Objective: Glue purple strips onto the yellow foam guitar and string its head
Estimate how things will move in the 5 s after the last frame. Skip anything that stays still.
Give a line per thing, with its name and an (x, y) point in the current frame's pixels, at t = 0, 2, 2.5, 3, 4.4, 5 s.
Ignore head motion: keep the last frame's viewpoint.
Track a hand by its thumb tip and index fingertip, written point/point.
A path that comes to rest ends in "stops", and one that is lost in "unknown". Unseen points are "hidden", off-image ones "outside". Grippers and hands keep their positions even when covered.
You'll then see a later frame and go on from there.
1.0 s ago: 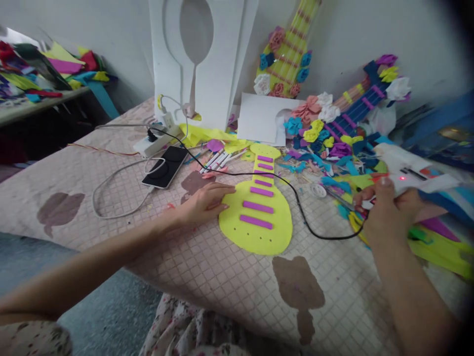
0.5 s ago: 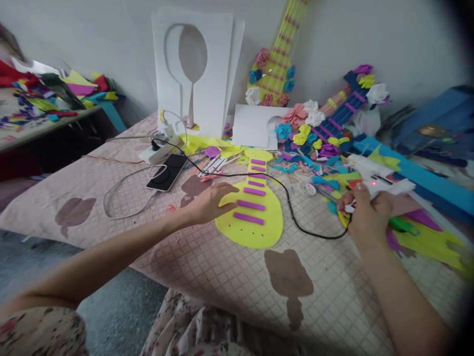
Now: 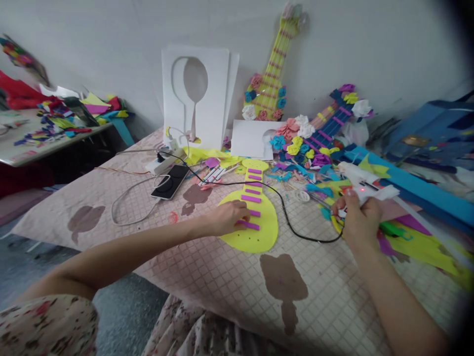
yellow foam guitar with purple strips: (250, 208) (250, 208) (250, 208) (250, 212) (237, 210) (250, 211)
white hot glue gun with black cord: (364, 184) (454, 177) (373, 218) (310, 222) (386, 241) (357, 227)
left hand: (251, 228)/(252, 223) (233, 186)/(236, 187) (207, 229)/(202, 227) (225, 219)/(221, 215) (217, 209)/(215, 201) (224, 216)/(223, 206)
right hand: (345, 188)/(346, 200) (415, 183)/(408, 192) (374, 223)/(366, 233) (310, 217)/(309, 234) (376, 241)/(363, 247) (347, 247)/(351, 263)

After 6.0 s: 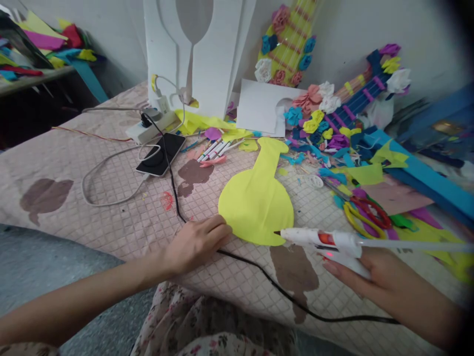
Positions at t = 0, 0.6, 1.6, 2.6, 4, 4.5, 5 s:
white hot glue gun with black cord: (330, 244) (319, 242) (334, 229) (298, 225) (285, 217) (278, 217) (272, 215)
left hand: (225, 237)/(228, 238) (226, 234)/(231, 235) (232, 233)/(236, 233) (236, 247)/(246, 245) stops
right hand: (325, 263)/(327, 264) (316, 258)/(326, 268) (328, 250)/(330, 244) (298, 241)/(300, 245) (284, 234)/(284, 233) (279, 233)/(278, 234) unknown

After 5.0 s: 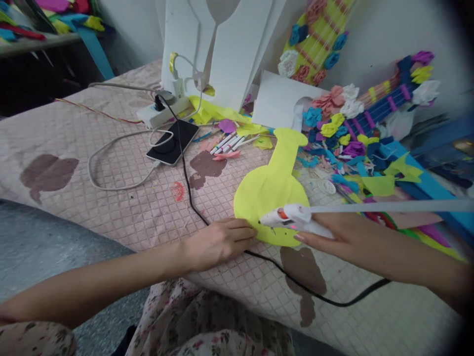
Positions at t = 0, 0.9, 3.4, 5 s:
yellow foam guitar with purple strips: (275, 191) (275, 191) (275, 191) (298, 180)
white hot glue gun with black cord: (291, 217) (282, 211) hidden hidden
left hand: (251, 247)/(257, 244) (250, 248)/(257, 246) (276, 235)/(279, 236) (320, 203)/(341, 208)

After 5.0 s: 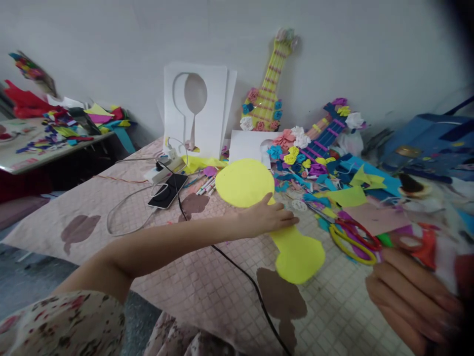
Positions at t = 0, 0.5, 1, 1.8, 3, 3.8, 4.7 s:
yellow foam guitar with purple strips: (265, 206) (257, 191) stops
white hot glue gun with black cord: hidden (357, 233) (312, 229) (290, 217) (268, 218) (275, 206) (264, 210)
left hand: (279, 222)/(298, 224) (244, 198)/(269, 204) (242, 242)/(244, 243) (239, 248)/(242, 248) (240, 249)/(241, 249) (240, 247)/(242, 248) (240, 246)/(248, 245)

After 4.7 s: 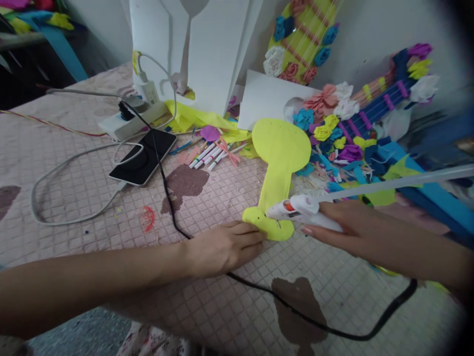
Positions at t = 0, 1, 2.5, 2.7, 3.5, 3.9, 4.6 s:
white hot glue gun with black cord: (298, 209) (317, 212) hidden (326, 228) (302, 217) (290, 218) (397, 209)
left hand: (256, 255)/(263, 251) (256, 256)/(262, 251) (256, 257)/(264, 252) (257, 257)/(264, 252) (256, 258)/(261, 253) (256, 258)/(261, 254) (253, 223)/(260, 218)
right hand: (308, 226)/(323, 235) (323, 235)/(310, 224) unknown

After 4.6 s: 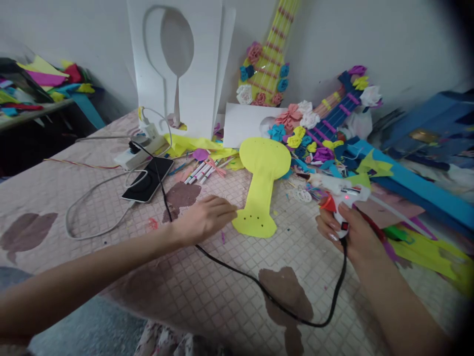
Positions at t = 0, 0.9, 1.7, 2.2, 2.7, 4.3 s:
yellow foam guitar with purple strips: (261, 182) (421, 9) (258, 187) stops
white hot glue gun with black cord: (342, 195) (440, 192) (396, 201) (330, 103) (230, 141) (154, 168)
left hand: (233, 220)/(240, 216) (306, 102)/(351, 67) (264, 161)/(261, 153) (278, 305)/(298, 277) (162, 232)/(170, 238) (162, 179)/(166, 187)
right hand: (337, 203)/(331, 213) (433, 206)/(404, 204) (386, 206)/(365, 209) (351, 107)/(324, 127) (228, 146)/(229, 153) (237, 218)/(229, 214)

